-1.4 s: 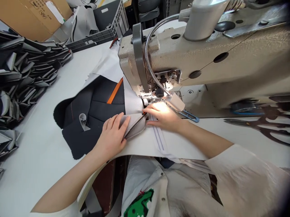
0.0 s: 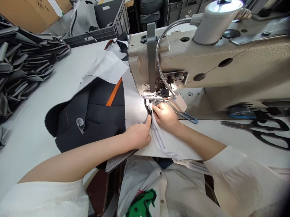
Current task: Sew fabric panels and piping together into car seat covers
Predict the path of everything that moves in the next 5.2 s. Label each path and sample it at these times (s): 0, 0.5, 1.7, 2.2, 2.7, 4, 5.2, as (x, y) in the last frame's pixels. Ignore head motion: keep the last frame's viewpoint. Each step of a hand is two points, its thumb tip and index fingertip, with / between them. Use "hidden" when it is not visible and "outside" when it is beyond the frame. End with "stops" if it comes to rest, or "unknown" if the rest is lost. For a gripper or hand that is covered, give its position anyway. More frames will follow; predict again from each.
black and grey seat cover with orange stripe and white flap: (100, 105) (98, 107) (98, 101) (98, 101) (97, 103) (100, 99) (100, 98)
long white striped fabric tape: (165, 148) (166, 152) (171, 148) (160, 137) (194, 172) (177, 164) (174, 155)
left hand: (147, 134)/(149, 115) (147, 128)/(149, 113) (148, 117)/(151, 110) (147, 130)/(149, 114) (145, 129)/(150, 121) (137, 131)/(142, 125) (143, 120)/(148, 113)
right hand: (155, 111)/(152, 109) (152, 112)/(148, 108) (155, 111)/(151, 107) (160, 137)/(157, 134) (165, 192)/(171, 192) (155, 114)/(148, 113) (152, 116)/(148, 114)

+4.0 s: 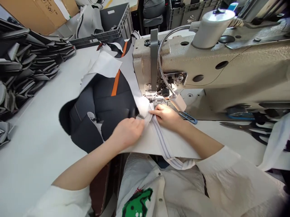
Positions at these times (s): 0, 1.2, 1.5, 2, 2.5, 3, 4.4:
black and grey seat cover with orange stripe and white flap: (104, 98) (104, 98) (105, 92) (104, 90) (105, 90) (105, 91) (98, 104)
long white striped fabric tape: (177, 163) (174, 153) (176, 147) (180, 147) (175, 143) (180, 149) (196, 155)
large black-handled scissors: (251, 131) (251, 131) (251, 131) (251, 131) (251, 131) (251, 131) (248, 151)
left hand: (138, 129)/(143, 124) (144, 119)/(149, 113) (145, 112)/(149, 109) (144, 104)/(147, 104) (142, 105)/(146, 105) (142, 105)/(144, 106) (149, 122)/(148, 123)
right hand: (156, 114)/(149, 112) (153, 116)/(149, 113) (157, 113)/(150, 110) (155, 109)/(150, 106) (155, 109)/(150, 105) (157, 111)/(151, 108) (248, 157)/(257, 137)

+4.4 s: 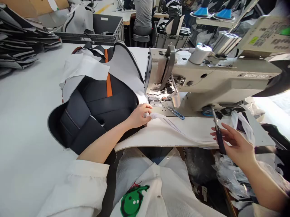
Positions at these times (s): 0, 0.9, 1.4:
long white striped fabric tape: (190, 137) (195, 122) (204, 126)
large black-handled scissors: (218, 131) (169, 134) (197, 181)
left hand: (152, 117)/(151, 118) (152, 118)/(150, 118) (155, 169)/(154, 170)
right hand: (218, 137)/(221, 123) (165, 130)/(163, 128) (199, 180)/(192, 178)

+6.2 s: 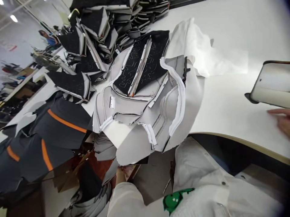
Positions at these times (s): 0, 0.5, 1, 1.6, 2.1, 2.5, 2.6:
black and grey seat cover with orange stripe and white flap: (152, 93) (152, 93) (152, 93) (152, 93) (145, 88) (140, 84) (144, 83)

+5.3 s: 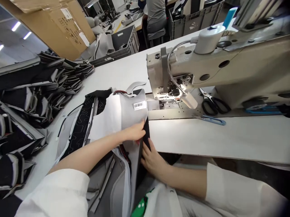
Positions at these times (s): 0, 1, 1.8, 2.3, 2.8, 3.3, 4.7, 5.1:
black and grey seat cover with orange stripe and white flap: (102, 136) (99, 129) (108, 133) (111, 130) (117, 132) (120, 132) (122, 132) (123, 133)
black and grey fabric panel: (144, 148) (143, 136) (146, 152) (149, 153) (153, 160) (155, 160) (158, 160) (159, 157)
left hand: (145, 129)/(144, 118) (131, 95)/(134, 94) (149, 106)/(153, 105) (152, 108)/(155, 101) (156, 111)/(159, 106) (159, 109)/(160, 107) (160, 107)/(161, 108) (164, 124)/(161, 113)
right hand: (143, 165)/(139, 153) (147, 129)/(137, 122) (150, 145)/(143, 140) (150, 150)/(146, 144) (151, 153)/(148, 147) (153, 152)/(151, 148) (157, 151)/(154, 146) (155, 162)/(152, 158)

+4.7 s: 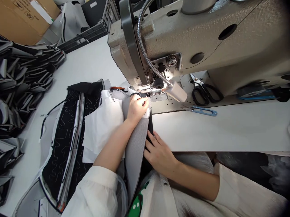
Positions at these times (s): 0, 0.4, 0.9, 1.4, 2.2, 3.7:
black and grey seat cover with orange stripe and white flap: (93, 142) (93, 142) (92, 142) (95, 138) (93, 131) (87, 117)
black and grey fabric panel: (146, 160) (146, 155) (147, 150) (146, 159) (141, 167) (136, 171)
left hand: (146, 99)/(148, 100) (150, 119)/(147, 107) (144, 124)/(148, 107) (148, 117)/(148, 100) (146, 111)/(148, 100) (133, 148)/(135, 124)
right hand: (145, 150)/(141, 145) (143, 163)/(140, 158) (143, 165)/(139, 159) (144, 156)/(143, 154) (150, 145)/(147, 142) (145, 156)/(133, 159)

